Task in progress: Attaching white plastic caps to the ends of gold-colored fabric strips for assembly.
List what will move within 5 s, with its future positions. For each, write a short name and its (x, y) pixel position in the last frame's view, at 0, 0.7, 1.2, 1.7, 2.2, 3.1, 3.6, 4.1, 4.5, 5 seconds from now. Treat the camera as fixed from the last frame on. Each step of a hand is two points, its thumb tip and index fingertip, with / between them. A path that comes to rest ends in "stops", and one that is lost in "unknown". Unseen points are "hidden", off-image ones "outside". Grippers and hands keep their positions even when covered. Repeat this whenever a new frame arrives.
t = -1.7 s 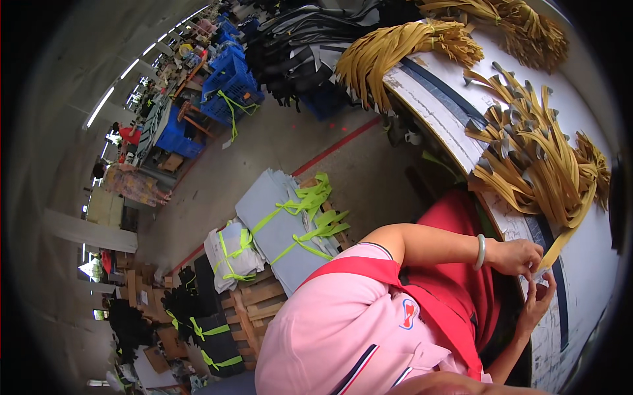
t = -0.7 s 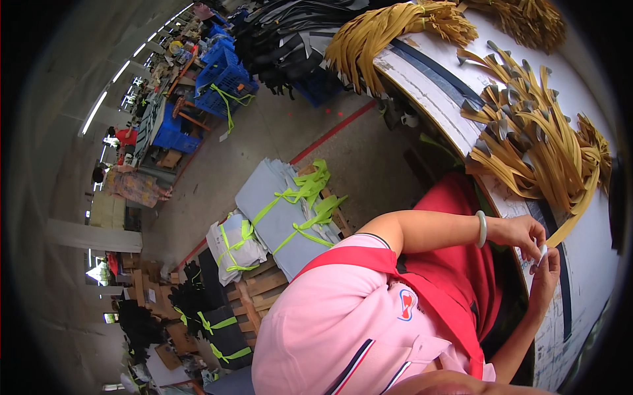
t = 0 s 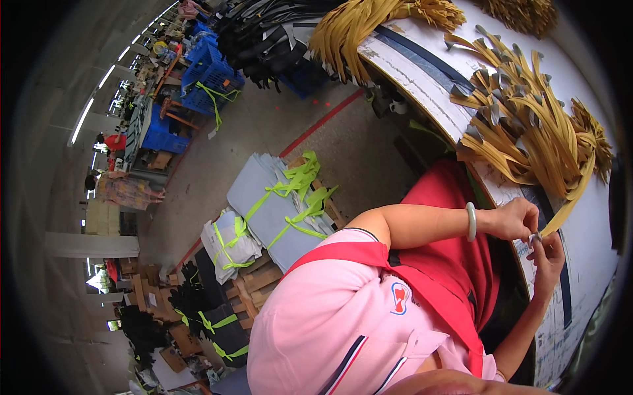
bundle of gold strips with grey tips: (534, 128) (546, 135) (530, 131) (529, 132) (534, 151) (524, 33) hidden hidden hidden outside
tied bundle of gold strips with white tips: (356, 22) (356, 22) (356, 22) (356, 22) (356, 22) (356, 22) (356, 22) (399, 67) (406, 66) (406, 70)
gold strip bundle with green tie: hidden hidden hidden hidden hidden (427, 18) (427, 18) (342, 28) (351, 26) (349, 25)
left hand: (529, 241)/(529, 235) (525, 239)/(525, 231) (493, 186)/(492, 182) (443, 94)/(443, 87) (439, 103)/(442, 96) (440, 96)/(448, 83) (379, 10)/(370, 10) (379, 39)/(374, 49) stops
right hand: (536, 240)/(539, 245) (543, 235)/(537, 238) (525, 240)/(520, 245) (581, 194)/(578, 193) (579, 129)/(579, 136) unknown

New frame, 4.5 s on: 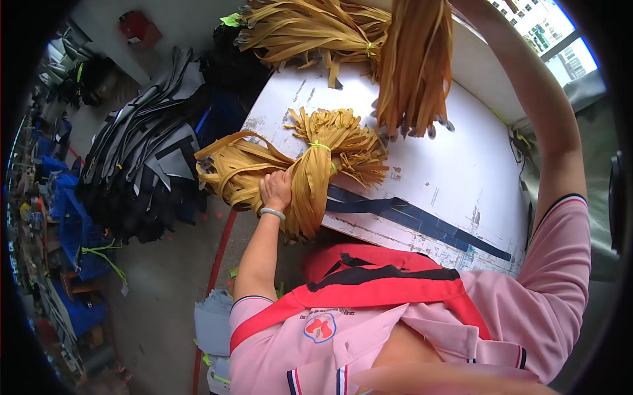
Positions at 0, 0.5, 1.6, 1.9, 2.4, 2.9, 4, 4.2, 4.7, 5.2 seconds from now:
bundle of gold strips with grey tips: (417, 54) (317, 28) (283, 69) stops
tied bundle of gold strips with white tips: (312, 178) (313, 175) (315, 176) (335, 174) (406, 227) (438, 227) (432, 234) (436, 230) (429, 219) (435, 217)
gold strip bundle with green tie: (252, 168) (252, 170) (252, 174) (262, 172) (290, 176) (271, 157) (336, 182) (321, 166) stops
left hand: (288, 174)/(284, 179) (287, 177)/(284, 182) (314, 154)/(308, 153) (329, 192)/(326, 180) (328, 177)/(319, 159) (286, 164)/(272, 150) (350, 150)/(341, 130) (368, 192)/(371, 174) (378, 241)/(384, 224) (375, 233)/(381, 217)
right hand: outside (394, 2)/(390, 10) (331, 171)/(325, 173) (330, 170)/(324, 174) (412, 248)/(405, 233) (442, 247)/(438, 231) (431, 254)/(429, 248) (436, 248)/(436, 241) (429, 225)/(424, 223) (432, 219)/(422, 214)

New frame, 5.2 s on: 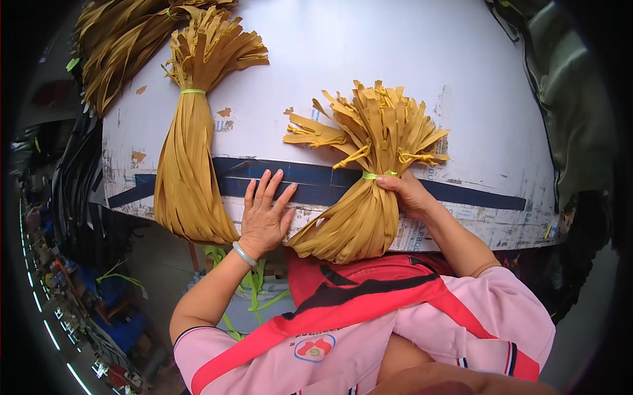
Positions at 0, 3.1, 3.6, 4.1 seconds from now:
tied bundle of gold strips with white tips: (371, 188) hidden hidden (449, 209)
left hand: (292, 211)/(294, 185) (365, 289)/(372, 264) (337, 277)/(351, 232) (357, 235)/(383, 219)

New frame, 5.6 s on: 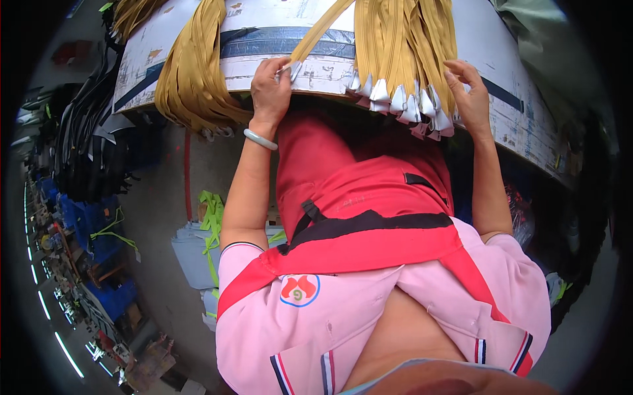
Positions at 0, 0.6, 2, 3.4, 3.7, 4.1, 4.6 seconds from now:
tied bundle of gold strips with white tips: (404, 44) (409, 40) (412, 11) (402, 52) (408, 51) (411, 39) (412, 39)
left hand: (295, 69)/(294, 62) (348, 73)/(347, 71) (377, 70)/(370, 61) (364, 98)/(372, 93) (373, 93)/(376, 88) (371, 73)/(372, 65) (374, 75)/(372, 67)
right hand: (446, 75)/(446, 63) (352, 74)/(357, 68) (387, 67)/(396, 66) (396, 81)/(401, 80) (389, 84)/(389, 81) (390, 72)/(387, 67) (384, 82)/(383, 80)

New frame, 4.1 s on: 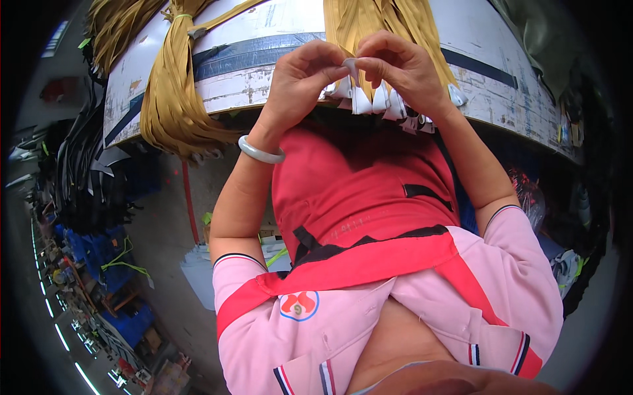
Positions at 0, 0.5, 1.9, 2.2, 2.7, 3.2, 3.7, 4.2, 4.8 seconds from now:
tied bundle of gold strips with white tips: (381, 25) (383, 25) (381, 33) (371, 54) (385, 40) (378, 51) (381, 36) (377, 24) (386, 26)
left hand: (344, 70)/(344, 62) (347, 72)/(345, 64) (346, 68)/(341, 64) (330, 70)/(323, 68) (338, 85)/(338, 82) (301, 90)/(300, 83) (327, 89)/(331, 84) (325, 72)/(327, 65) (327, 70)/(329, 61)
right hand: (363, 65)/(360, 60) (360, 77)/(359, 75) (348, 61)/(361, 62) (386, 39)/(389, 55) (342, 71)/(349, 82) (390, 61)/(393, 69) (345, 90)/(342, 77) (333, 79)/(332, 73) (332, 58)/(334, 54)

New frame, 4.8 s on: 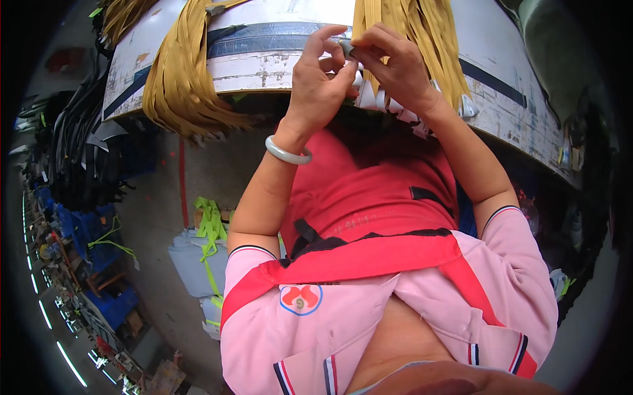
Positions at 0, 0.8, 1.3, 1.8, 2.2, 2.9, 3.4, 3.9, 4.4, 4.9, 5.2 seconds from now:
tied bundle of gold strips with white tips: (415, 30) (403, 33) (399, 45) (406, 44) (410, 37) (412, 31) (409, 33) (408, 55) (401, 43) (391, 17) (392, 8)
left hand: (350, 64)/(353, 55) (349, 73)/(349, 72) (348, 99)/(360, 92) (355, 104)/(361, 103) (356, 79)/(357, 74) (357, 68)/(356, 64) (348, 66)/(348, 60) (219, 41)/(217, 38) (368, 102)/(370, 96) (385, 90)/(382, 76) (386, 72)/(382, 64)
right hand: (357, 52)/(359, 49) (370, 54)/(377, 67) (383, 64)/(390, 72) (379, 74)/(385, 78) (372, 69)/(364, 62) (364, 62)/(370, 63) (370, 56)/(362, 50) (462, 35)/(460, 46) (392, 106)/(389, 97) (406, 79)/(404, 67) (391, 59)/(393, 56)

